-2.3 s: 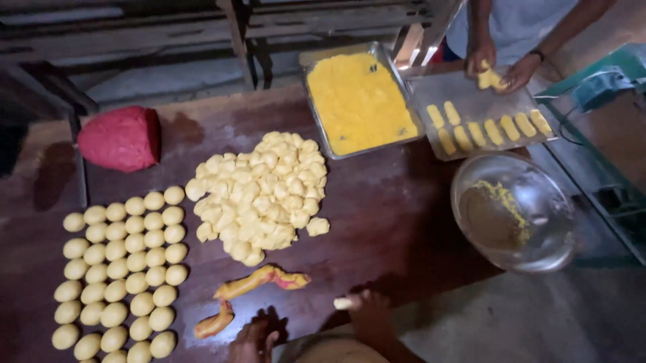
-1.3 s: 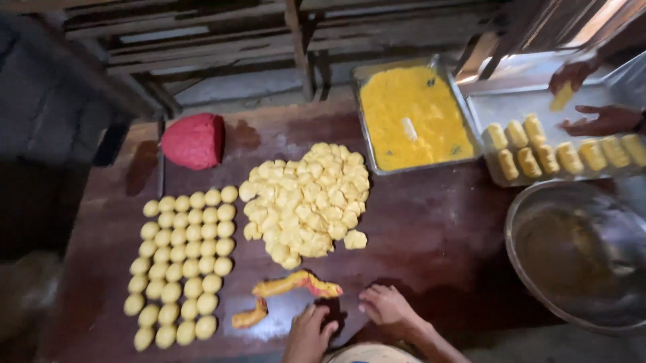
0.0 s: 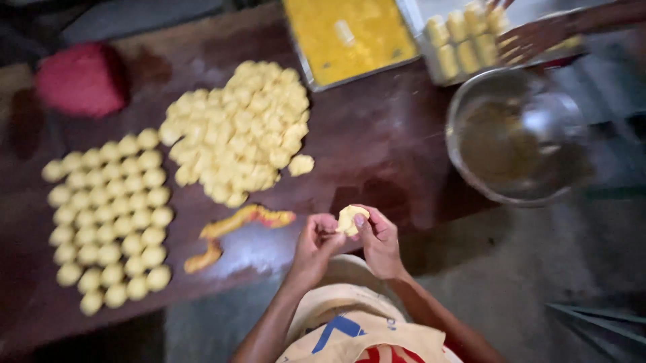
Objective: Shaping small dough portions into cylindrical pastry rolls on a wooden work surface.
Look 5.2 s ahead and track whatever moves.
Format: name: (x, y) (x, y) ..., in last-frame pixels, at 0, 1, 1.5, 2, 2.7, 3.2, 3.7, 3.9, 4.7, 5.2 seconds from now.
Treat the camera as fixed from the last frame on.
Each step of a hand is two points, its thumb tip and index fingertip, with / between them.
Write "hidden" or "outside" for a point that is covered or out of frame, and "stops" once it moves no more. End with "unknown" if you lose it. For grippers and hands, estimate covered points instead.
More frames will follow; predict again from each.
pale dough piece: (350, 219) (205, 249) (263, 251) (292, 248) (332, 209) (328, 210) (324, 219) (322, 222) (331, 226) (331, 220)
left hand: (339, 232)/(331, 223) (183, 243)/(189, 245) (245, 254)/(251, 255) (288, 249)/(290, 249) (326, 213)/(320, 214) (328, 223)/(329, 213) (352, 261)/(343, 238) (353, 270)/(342, 236) (327, 220)/(321, 212) (324, 223)/(320, 212)
right hand: (358, 216)/(348, 209) (275, 224)/(275, 214) (305, 239)/(299, 236) (290, 256)/(284, 250) (331, 213)/(334, 208) (338, 243)/(334, 231) (291, 191)/(315, 163) (287, 185)/(313, 155) (332, 219)/(334, 211) (331, 221)/(333, 206)

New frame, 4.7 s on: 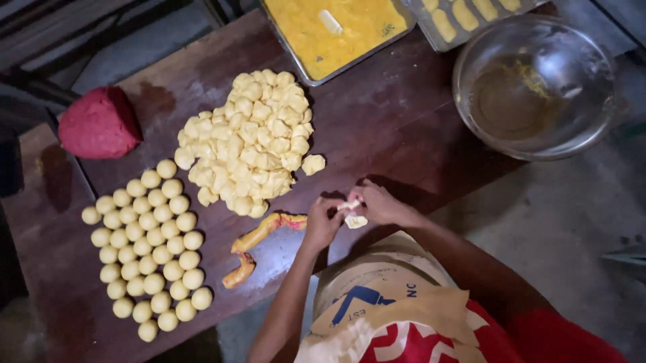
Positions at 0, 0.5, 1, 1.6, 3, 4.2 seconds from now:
pale dough piece: (353, 214) (352, 208) (357, 218) (362, 216) (365, 233) (349, 11)
left hand: (348, 209)/(340, 202) (345, 212)/(340, 202) (348, 223)/(345, 211) (350, 226)/(348, 210) (279, 268)/(272, 263) (245, 92)/(240, 97)
right hand: (352, 207)/(353, 199) (352, 209)/(351, 194) (358, 218)/(358, 206) (358, 223)/(354, 204) (365, 238)/(365, 229) (355, 219)/(356, 207)

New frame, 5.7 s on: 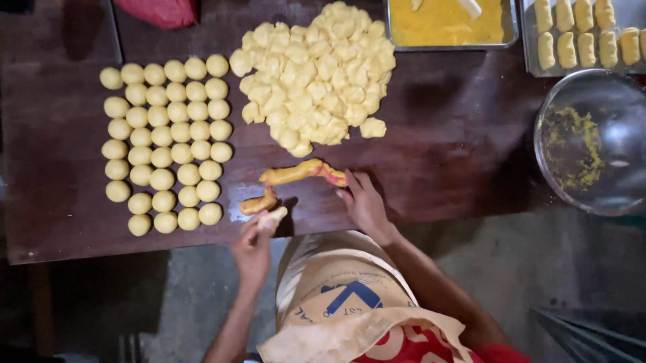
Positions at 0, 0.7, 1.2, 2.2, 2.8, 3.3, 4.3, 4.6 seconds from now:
pale dough piece: (273, 217) (368, 189) (399, 190) (379, 183) (383, 189) (383, 187) (389, 195) (390, 199)
left hand: (272, 222)/(274, 223) (369, 186)/(367, 188) (419, 189)/(413, 183) (410, 222)/(406, 208) (392, 218)/(398, 210) (393, 182)/(392, 170) (389, 203)/(395, 189) (391, 206)/(396, 191)
right hand: (339, 191)/(347, 172) (382, 197)/(380, 190) (419, 190)/(420, 183) (396, 161)/(410, 147) (386, 153)/(389, 137) (401, 184)/(410, 171) (397, 205)/(400, 186) (396, 205)/(400, 189)

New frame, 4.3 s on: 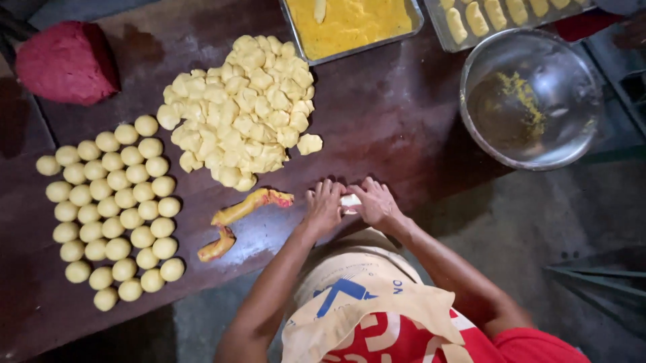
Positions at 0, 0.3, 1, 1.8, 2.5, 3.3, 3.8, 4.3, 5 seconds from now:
pale dough piece: (350, 202) (351, 205) (338, 222) (346, 227) outside stops
pale dough piece: hidden hidden hidden hidden hidden (262, 162) (316, 214) (232, 244) (293, 198)
left hand: (342, 212)/(343, 198) (345, 215)/(344, 200) (315, 247)/(311, 224) (275, 279)/(266, 268) (291, 219)/(291, 217) (255, 159)/(256, 155) (304, 218)/(312, 222) (223, 247)/(226, 254) (289, 194)/(291, 194)
right hand: (352, 212)/(351, 193) (350, 213)/(351, 196) (321, 243)/(336, 210) (348, 229)/(348, 220) (382, 203)/(379, 218) (314, 208)/(316, 190) (318, 215)/(325, 223) (286, 210)/(286, 199) (310, 201)/(306, 195)

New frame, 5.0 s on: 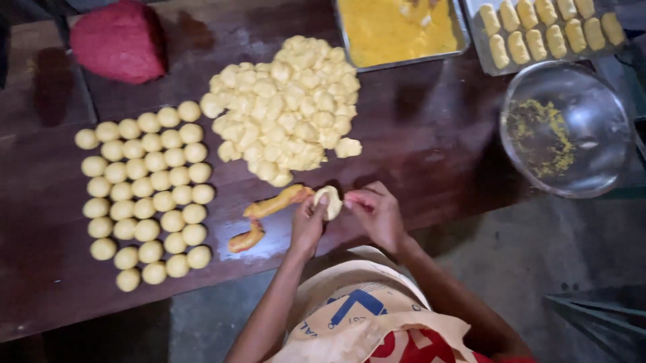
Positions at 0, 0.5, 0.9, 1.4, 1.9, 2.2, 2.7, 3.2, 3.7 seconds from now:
pale dough piece: (328, 202) (383, 200) (368, 204) (369, 203) (359, 214) (365, 211) (367, 213) (368, 208) (369, 215)
left hand: (326, 197)/(325, 197) (381, 200)/(376, 195) (364, 202)/(354, 202) (369, 220)/(372, 210) (393, 257)/(381, 225) (362, 202)/(357, 190) (365, 211)/(361, 202) (365, 215)/(360, 201) (363, 219)/(363, 208)
right hand: (348, 207)/(346, 200) (390, 205)/(387, 198) (381, 206)/(380, 198) (378, 191)/(376, 183) (330, 171)/(358, 146) (366, 196)/(366, 180) (373, 210)/(377, 205) (371, 213)/(373, 199) (368, 218)/(374, 206)

